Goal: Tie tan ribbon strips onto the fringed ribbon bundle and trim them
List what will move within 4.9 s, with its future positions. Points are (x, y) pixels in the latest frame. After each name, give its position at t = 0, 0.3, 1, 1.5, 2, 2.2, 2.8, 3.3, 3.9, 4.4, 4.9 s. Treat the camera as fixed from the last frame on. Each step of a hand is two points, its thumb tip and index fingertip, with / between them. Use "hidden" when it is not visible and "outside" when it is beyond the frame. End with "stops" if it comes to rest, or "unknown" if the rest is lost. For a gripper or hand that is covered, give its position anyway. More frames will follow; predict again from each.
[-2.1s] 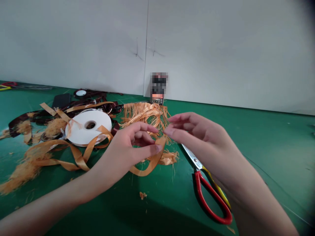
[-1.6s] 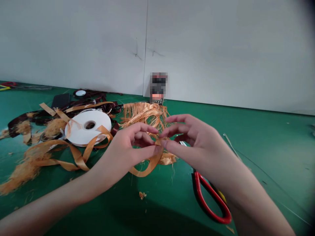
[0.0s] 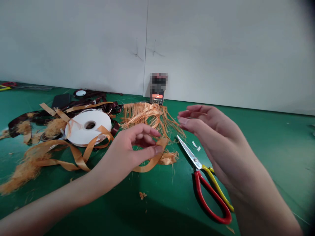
tan ribbon strip: (147, 167) (147, 167) (151, 170) (155, 173) (155, 170) (153, 171) (142, 182) (141, 181) (147, 182) (145, 181) (131, 190)
left hand: (164, 146)/(159, 139) (164, 145)/(159, 140) (162, 136)/(160, 139) (158, 132)/(157, 137) (162, 142)/(162, 146) (164, 145)/(162, 147) (159, 154)/(154, 159) (161, 157)/(153, 163) (165, 164)/(154, 173) (161, 163)/(152, 172) (145, 165)/(143, 177)
right hand: (179, 118)/(185, 113) (166, 137)/(168, 137) (159, 143)/(166, 120) (160, 148)/(164, 123) (161, 140)/(165, 128) (162, 136)/(165, 130) (168, 149)/(172, 141) (173, 154)/(186, 146) (178, 166)/(187, 152) (186, 149)/(196, 140) (176, 157)/(187, 150)

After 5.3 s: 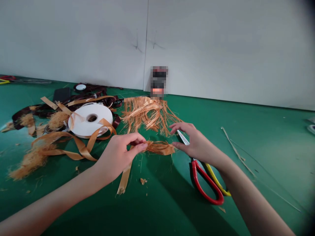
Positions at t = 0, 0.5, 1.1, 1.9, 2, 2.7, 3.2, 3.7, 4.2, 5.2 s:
tan ribbon strip: (126, 174) (147, 162) (147, 164) (154, 154) (151, 153) (135, 161) (142, 152) (146, 146) (148, 147) (162, 150)
left hand: (148, 144)/(145, 149) (153, 142)/(151, 145) (158, 131)/(155, 140) (167, 123)/(163, 120) (169, 125)/(163, 118) (168, 130)/(162, 118) (167, 130)/(162, 117) (168, 128)/(163, 117) (170, 126)/(166, 121) (168, 123)/(163, 127)
right hand: (174, 143)/(175, 135) (158, 144)/(156, 146) (163, 140)/(162, 145) (168, 120)/(167, 109) (169, 121)/(168, 111) (170, 121)/(169, 108) (166, 118)/(167, 108) (164, 116)/(169, 108) (168, 115)/(176, 105) (167, 126)/(174, 115)

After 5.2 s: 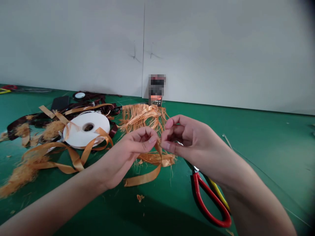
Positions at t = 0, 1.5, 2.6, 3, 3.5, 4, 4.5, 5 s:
tan ribbon strip: (153, 174) (148, 171) (140, 167) (137, 171) (125, 176) (145, 150) (155, 144) (136, 149)
left hand: (160, 140)/(155, 145) (165, 140)/(159, 133) (163, 143)/(159, 139) (162, 144)/(158, 141) (145, 135)/(152, 133) (139, 145)/(152, 152) (148, 140)/(152, 145) (153, 143)/(156, 140)
right hand: (160, 143)/(166, 132) (171, 128)/(174, 135) (181, 112)/(186, 128) (191, 113)/(194, 125) (166, 130)/(165, 140) (184, 147)/(171, 149) (182, 149)/(181, 127) (167, 144)/(159, 149)

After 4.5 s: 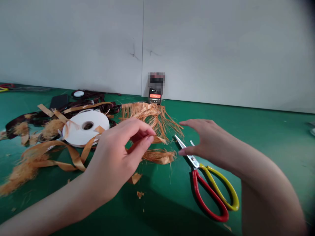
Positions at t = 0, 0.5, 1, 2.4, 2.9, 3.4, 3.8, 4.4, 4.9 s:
tan ribbon strip: (155, 140) (136, 145) (141, 141) (139, 136) (135, 163) (144, 158) (142, 155) (140, 156) (150, 170)
left hand: (148, 136)/(152, 140) (153, 139)/(156, 136) (159, 142)/(158, 133) (153, 137)/(154, 137) (159, 138)/(156, 147) (159, 135)/(155, 137) (156, 134)/(157, 136) (155, 126)/(153, 128) (149, 123)/(144, 121)
right hand: (181, 145)/(180, 124) (167, 140)/(159, 145) (165, 140)/(161, 149) (158, 136)/(160, 137) (160, 134)/(165, 120) (158, 136)/(163, 122) (155, 141)/(157, 127) (156, 144)/(158, 131) (158, 138)/(162, 130)

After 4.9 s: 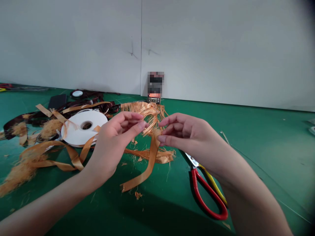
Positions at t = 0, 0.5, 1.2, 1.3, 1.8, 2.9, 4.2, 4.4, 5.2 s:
tan ribbon strip: (149, 169) (142, 164) (141, 170) (141, 170) (143, 169) (142, 173) (143, 172) (144, 171) (150, 171)
left hand: (148, 122)/(142, 120) (155, 127)/(154, 132) (162, 143)/(157, 132) (161, 144)/(157, 132) (160, 145)/(157, 133) (164, 147)/(155, 136) (163, 143)/(154, 134) (163, 142)/(153, 133) (163, 139)/(159, 142)
right hand: (157, 137)/(160, 129) (158, 138)/(160, 129) (156, 131)/(160, 123) (157, 131)/(161, 123) (161, 127)/(166, 119) (164, 129)/(170, 120) (165, 135)/(171, 119) (165, 141)/(167, 122) (169, 144)/(174, 127)

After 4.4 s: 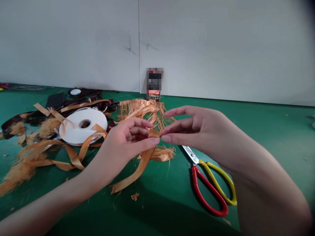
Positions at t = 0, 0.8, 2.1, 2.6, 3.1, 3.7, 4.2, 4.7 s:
tan ribbon strip: (141, 169) (147, 169) (151, 174) (149, 168) (149, 168) (144, 167) (147, 167) (148, 167)
left hand: (160, 138)/(151, 129) (160, 135)/(157, 138) (156, 133)/(150, 142) (156, 131)/(153, 130) (161, 139)/(156, 134) (161, 141)/(157, 137) (158, 136)/(158, 132) (160, 138)/(157, 134)
right hand: (162, 137)/(165, 118) (166, 140)/(172, 122) (167, 144)/(178, 125) (167, 134)/(175, 118) (166, 138)/(175, 122) (179, 124)/(195, 112) (163, 127)/(169, 126) (157, 143)/(160, 131)

